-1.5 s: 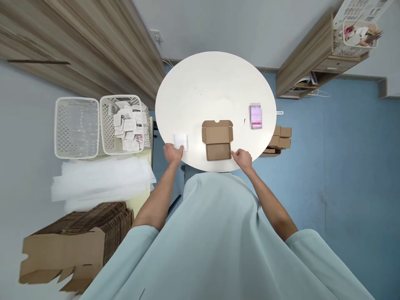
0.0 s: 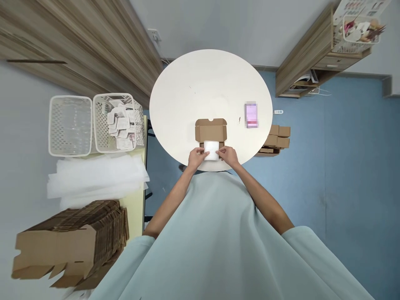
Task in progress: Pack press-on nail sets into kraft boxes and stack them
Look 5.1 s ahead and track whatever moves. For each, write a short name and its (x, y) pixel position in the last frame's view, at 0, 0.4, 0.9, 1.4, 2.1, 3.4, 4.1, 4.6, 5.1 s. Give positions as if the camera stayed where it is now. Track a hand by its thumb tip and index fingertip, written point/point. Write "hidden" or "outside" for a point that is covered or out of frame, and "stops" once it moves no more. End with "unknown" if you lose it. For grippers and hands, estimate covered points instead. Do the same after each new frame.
left hand: (210, 151)/(204, 150) (208, 153)/(207, 147) (208, 155)/(209, 148) (200, 134)/(192, 126) (201, 138)/(194, 125) (203, 159)/(201, 150) (203, 155)/(201, 150) (203, 155)/(202, 148) (203, 151)/(201, 147)
right hand: (216, 152)/(218, 153) (219, 151)/(219, 147) (217, 154)/(217, 151) (225, 133)/(228, 129) (221, 136)/(223, 125) (226, 156)/(223, 151) (227, 154)/(224, 149) (227, 151)/(225, 148) (229, 149)/(228, 147)

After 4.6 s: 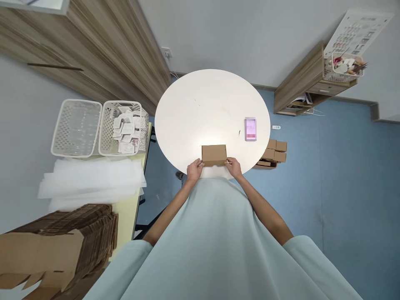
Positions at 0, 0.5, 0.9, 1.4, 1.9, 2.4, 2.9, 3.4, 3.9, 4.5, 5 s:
kraft cardboard mailer box: (214, 155) (215, 160) (214, 159) (214, 158) (215, 165) (217, 169) (232, 188) (255, 194) (293, 171) (295, 161) (285, 157)
left hand: (203, 164)/(201, 158) (203, 160)/(201, 156) (203, 160)/(203, 155) (203, 159)/(203, 156) (206, 171)/(203, 166) (208, 176)/(206, 169) (222, 198)/(219, 189) (247, 203)/(243, 194) (287, 176)/(282, 170) (290, 164)/(288, 160) (282, 160)/(280, 158)
right hand: (226, 162)/(224, 159) (228, 160)/(227, 158) (227, 159)/(226, 155) (226, 156)/(226, 155) (226, 170)/(226, 166) (228, 176)/(227, 171) (247, 201)/(245, 191) (272, 208)/(268, 201) (310, 179)/(303, 178) (306, 166)/(303, 165) (293, 162)/(291, 161)

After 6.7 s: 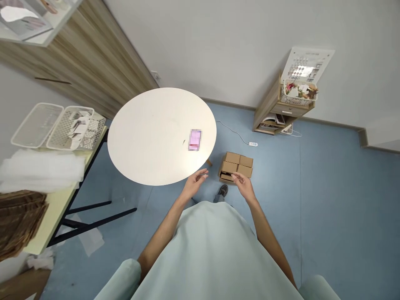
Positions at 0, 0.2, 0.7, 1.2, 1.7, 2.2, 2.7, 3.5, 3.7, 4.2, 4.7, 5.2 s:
card of press-on nails: hidden hidden hidden hidden hidden hidden hidden (42, 136) (50, 142) (40, 147) (50, 146) (47, 149)
left hand: (208, 175)/(208, 170) (182, 180)/(186, 174) (89, 203)/(103, 199) (14, 199)/(35, 196) outside/(15, 172) (39, 140)/(47, 137) (67, 132)/(72, 134) (23, 140)/(47, 145) (36, 146)/(56, 152) (18, 142)/(56, 143) (45, 148)/(67, 141) (30, 146)/(55, 143)
right hand: (232, 175)/(231, 173) (213, 177)/(213, 173) (124, 187)/(135, 181) (60, 178)/(74, 174) (31, 157)/(48, 156) (4, 153)/(34, 154) (9, 155)/(42, 156) (46, 143)/(63, 145) (39, 142)/(60, 150) (38, 148)/(56, 158) (36, 152)/(49, 157) (39, 151)/(58, 158)

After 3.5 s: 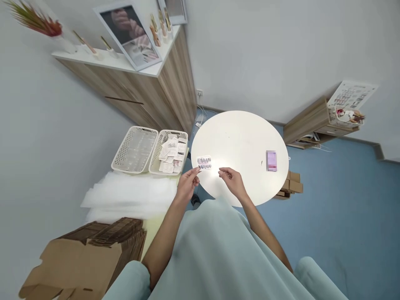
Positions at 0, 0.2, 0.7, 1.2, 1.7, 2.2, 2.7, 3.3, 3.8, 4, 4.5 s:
card of press-on nails: (204, 163) (219, 170) (229, 177) (223, 174) (221, 177) (219, 180) (217, 177) (222, 185) (223, 191) (222, 186) (227, 181)
left hand: (200, 169)/(201, 171) (216, 175)/(215, 178) (229, 175)/(233, 172) (226, 177)/(220, 168) (214, 175)/(213, 170) (219, 180)/(220, 173) (218, 181)/(213, 173) (218, 184)/(216, 182) (220, 190)/(220, 190) (218, 185)/(218, 180) (223, 186)/(219, 174)
right hand: (219, 172)/(218, 171) (224, 172)/(223, 177) (236, 179)/(232, 186) (226, 182)/(226, 185) (227, 180)/(228, 184) (223, 183)/(223, 186) (222, 185)/(222, 188) (229, 179)/(226, 185) (227, 186)/(223, 193) (227, 187)/(225, 181) (227, 192)/(231, 173)

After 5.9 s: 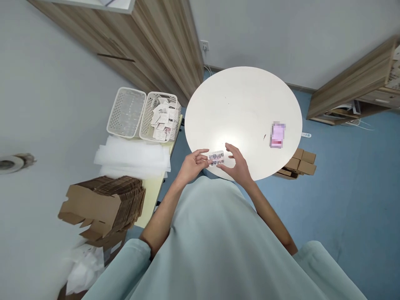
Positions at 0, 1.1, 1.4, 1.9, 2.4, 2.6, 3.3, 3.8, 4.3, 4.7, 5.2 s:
card of press-on nails: (216, 158) (199, 150) stops
clear hinged plastic case: hidden hidden hidden hidden hidden (132, 121) (127, 134) (193, 142) (207, 156) (199, 162) (193, 165)
left hand: (214, 161)/(210, 152) (143, 148)/(147, 144) (123, 134)/(122, 129) (134, 124)/(130, 122) (138, 122)/(130, 120) (140, 121)/(129, 120) (135, 136)/(116, 119) (195, 155)/(185, 132) (207, 165)/(209, 142) (200, 171)/(204, 152) (194, 175)/(199, 156)
right hand: (217, 163)/(222, 145) (189, 153)/(188, 136) (172, 149)/(171, 131) (159, 150)/(159, 133) (160, 152)/(162, 136) (160, 151)/(163, 136) (143, 141)/(152, 129) (197, 141)/(204, 140) (212, 155)/(213, 152) (197, 173)/(200, 155) (193, 178)/(197, 160)

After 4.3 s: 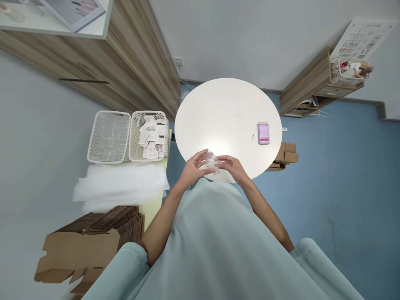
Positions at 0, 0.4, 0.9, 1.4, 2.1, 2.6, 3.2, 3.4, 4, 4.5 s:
card of press-on nails: (195, 160) (195, 160) (195, 160) (195, 160) (195, 160) (197, 159) (201, 160) (203, 160) (220, 151) (212, 164)
clear hinged plastic case: (212, 163) (206, 170) (200, 174) (200, 172) (204, 167) (175, 172) (157, 176) (163, 171) (205, 157) (211, 156)
left hand: (215, 170)/(210, 149) (210, 178)/(207, 160) (204, 183)/(203, 165) (195, 177)/(197, 161) (195, 175)/(193, 155) (171, 180)/(165, 164) (150, 184)/(145, 169) (156, 180)/(153, 164) (200, 165)/(197, 147) (204, 165)/(201, 146)
right hand: (218, 161)/(216, 158) (207, 181)/(205, 163) (203, 187)/(202, 168) (204, 178)/(203, 163) (208, 160)/(210, 163) (192, 156)/(195, 155) (197, 162)/(197, 157) (201, 160)/(201, 157) (220, 151)/(225, 149) (213, 162)/(215, 159)

